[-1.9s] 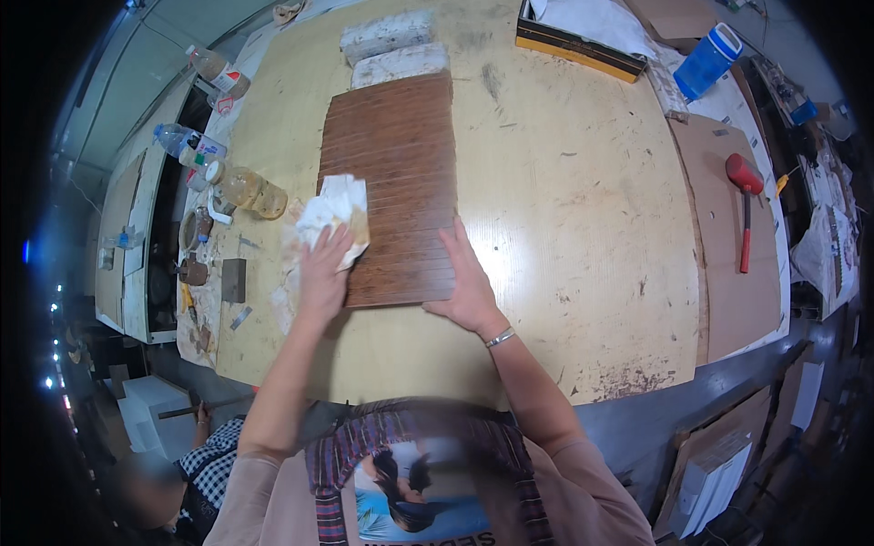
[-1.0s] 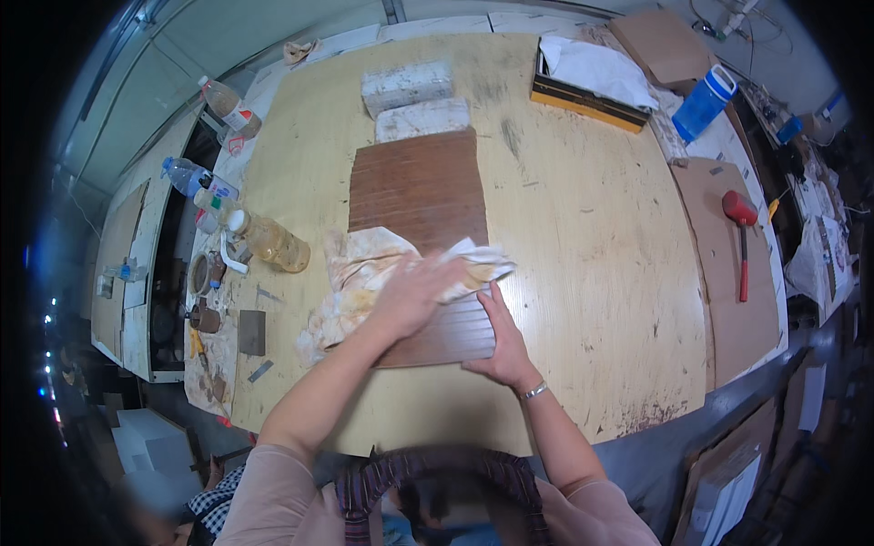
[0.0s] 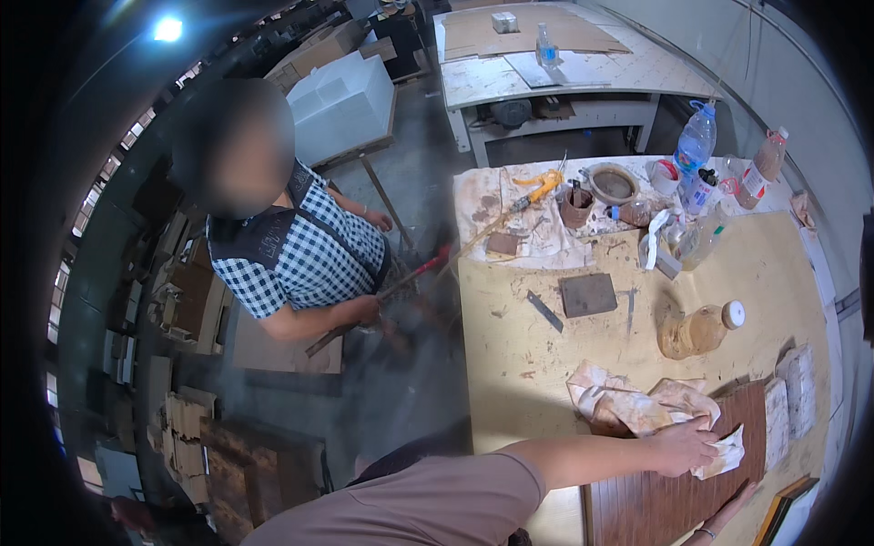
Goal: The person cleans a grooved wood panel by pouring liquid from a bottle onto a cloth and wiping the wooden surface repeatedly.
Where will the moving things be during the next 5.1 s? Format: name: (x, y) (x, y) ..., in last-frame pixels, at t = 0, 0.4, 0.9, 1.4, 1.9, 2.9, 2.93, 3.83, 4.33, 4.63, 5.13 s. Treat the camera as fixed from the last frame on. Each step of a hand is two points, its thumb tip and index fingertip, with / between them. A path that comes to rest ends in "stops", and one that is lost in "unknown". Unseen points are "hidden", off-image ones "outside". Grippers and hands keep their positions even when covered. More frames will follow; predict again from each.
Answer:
stained white cloth: (655, 412) (655, 409) (652, 407) (652, 409) (653, 412) (726, 359) (726, 360) (718, 397) (732, 364) (729, 369) (710, 375)
grooved brown wood panel of slats: (676, 471) (676, 471) (676, 471) (676, 471) (676, 471) (682, 459) (682, 458) (661, 471) (668, 463) (666, 467) (658, 476)
left hand: (687, 468)/(706, 462) (685, 468)/(705, 460) (685, 467)/(704, 460) (684, 466)/(704, 460) (685, 468)/(706, 463) (745, 354)/(742, 363) (748, 358)/(744, 365) (729, 426)/(739, 427) (741, 397)/(753, 394) (754, 394)/(746, 393) (721, 416)/(737, 414)
right hand: (755, 486)/(757, 484) (756, 480)/(763, 479) (753, 479)/(761, 478) (752, 480)/(761, 477) (751, 485)/(760, 481) (747, 474)/(756, 473) (747, 474)/(756, 472) (739, 482)/(750, 478) (739, 478)/(751, 472) (734, 487)/(749, 487) (740, 463)/(756, 458)

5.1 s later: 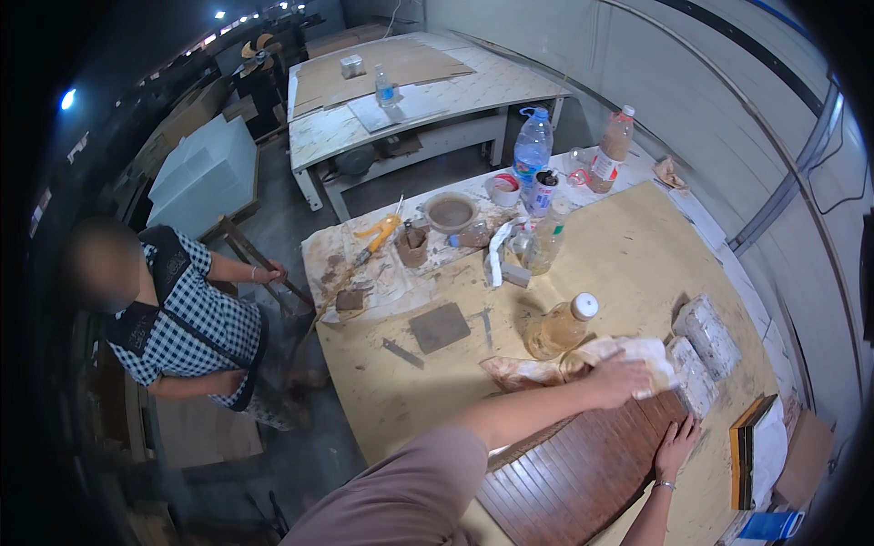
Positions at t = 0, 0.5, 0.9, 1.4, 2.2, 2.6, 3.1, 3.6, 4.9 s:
stained white cloth: (601, 359) (528, 383) (470, 398) (456, 370) (474, 393) (475, 390) (495, 396) (599, 428) (649, 366)
white-capped bottle of amber liquid: (559, 328) (559, 328) (551, 321) (508, 320) (568, 351) (565, 348) (567, 326) stops
left hand: (627, 393)/(645, 386) (546, 381)/(554, 381) (459, 366)/(485, 372) (426, 331)/(448, 334) (449, 343)/(472, 348) (448, 343)/(473, 349) (477, 348)/(498, 353) (619, 471)/(641, 465) (653, 396)/(668, 388)
right hand: (675, 426)/(692, 415) (630, 399)/(662, 365) (560, 315)/(588, 297) (499, 317)/(511, 291) (512, 357)/(516, 355) (510, 351)/(514, 350) (561, 314)/(589, 300) (647, 475)/(654, 467) (678, 438)/(685, 427)

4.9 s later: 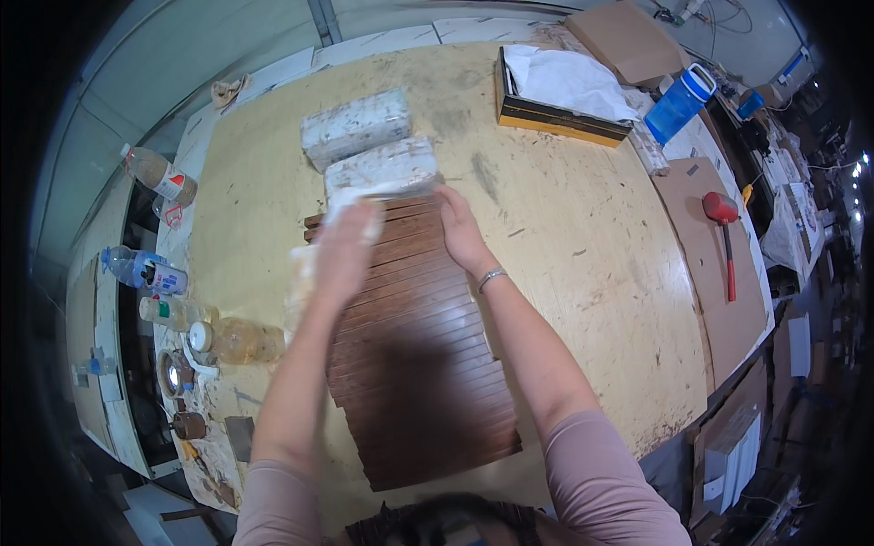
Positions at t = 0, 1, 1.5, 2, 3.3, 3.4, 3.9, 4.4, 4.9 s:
stained white cloth: (328, 232) (291, 246) (354, 257) (290, 277) (327, 256) (345, 255) (313, 265) (326, 311) (303, 334)
left hand: (366, 234)/(370, 208) (342, 251)/(338, 220) (410, 281)/(426, 252) (300, 274)/(319, 266) (375, 267)/(380, 238) (380, 270)/(388, 244) (368, 259)/(365, 230) (360, 338)/(358, 308) (298, 349)/(316, 331)
right hand: (443, 205)/(438, 189) (442, 201)/(434, 187) (438, 204)/(430, 193) (442, 210)/(439, 188) (438, 216)/(433, 192) (445, 214)/(441, 191) (439, 221)/(442, 191) (458, 232)/(466, 210) (491, 287)/(488, 262)

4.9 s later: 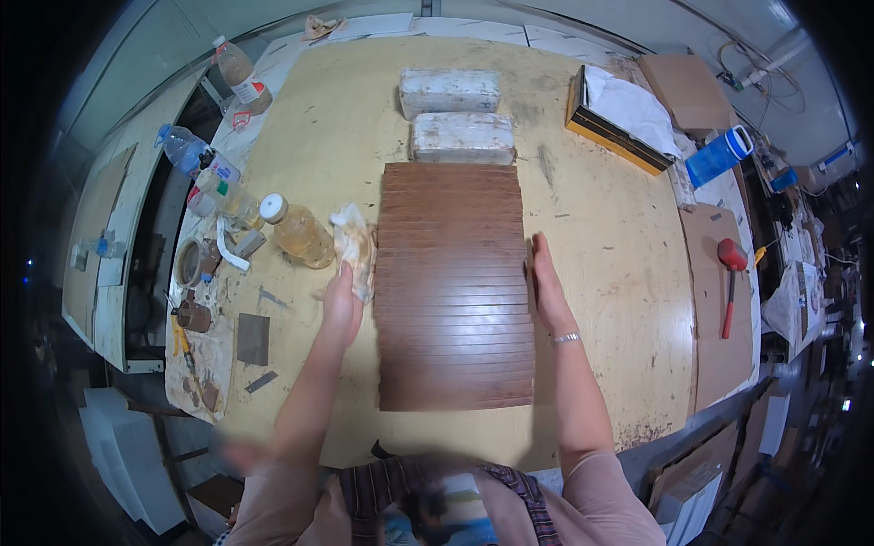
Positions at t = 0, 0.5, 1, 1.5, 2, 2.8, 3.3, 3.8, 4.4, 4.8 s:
stained white cloth: (354, 248) (385, 265) (369, 234) (384, 242) (376, 247) (394, 249) (362, 237) (363, 232) (379, 235) (378, 230)
left hand: (346, 260)/(365, 251) (427, 300)/(436, 268) (406, 255)/(420, 225) (422, 263)/(438, 237) (429, 262)/(448, 243) (460, 258)/(477, 246) (374, 236)/(386, 209) (371, 240)/(375, 218) (432, 231)/(428, 229) (430, 228)/(429, 224)
right hand: (540, 249)/(537, 233) (501, 271)/(523, 233) (489, 269)/(504, 230) stops

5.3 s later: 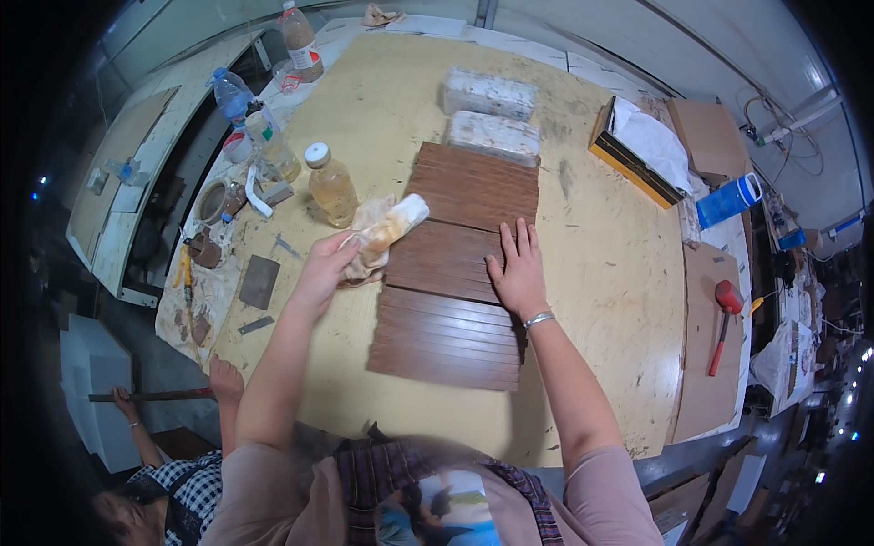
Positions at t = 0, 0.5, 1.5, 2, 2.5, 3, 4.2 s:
stained white cloth: (380, 232) (344, 310) (352, 321) (315, 298) (327, 281) (332, 282) (372, 252)
white-capped bottle of amber liquid: (330, 187) (330, 187) (330, 187) (340, 185) (327, 205) (357, 189) (358, 171)
left hand: (358, 239)/(372, 235) (318, 299)/(342, 288) (353, 346)/(358, 326) (283, 285)/(288, 273) (296, 255)/(293, 225) (308, 264)/(309, 228) (413, 251)/(437, 225)
right hand: (492, 258)/(507, 225) (380, 320)/(352, 287) (368, 308)/(357, 310) (330, 206)/(355, 161) (353, 206)/(332, 185) (377, 195)/(354, 183) (508, 238)/(529, 213)

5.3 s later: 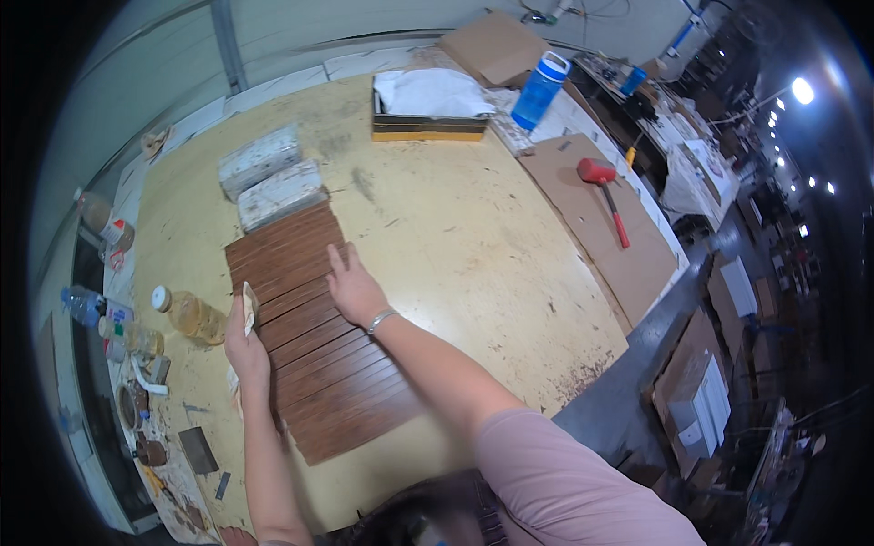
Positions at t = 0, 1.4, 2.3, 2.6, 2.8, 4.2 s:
stained white cloth: (246, 328) (240, 393) (246, 356) (246, 381) (252, 359) (253, 371)
left hand: (249, 314)/(248, 295) (248, 324)/(236, 304) (294, 322)/(287, 302) (255, 326)/(247, 310) (302, 305)/(296, 280) (264, 374)/(252, 358)
right hand: (332, 275)/(336, 243) (333, 275)/(330, 244) (320, 271)/(314, 240) (324, 269)/(317, 238) (321, 271)/(314, 240) (339, 246)/(330, 222)

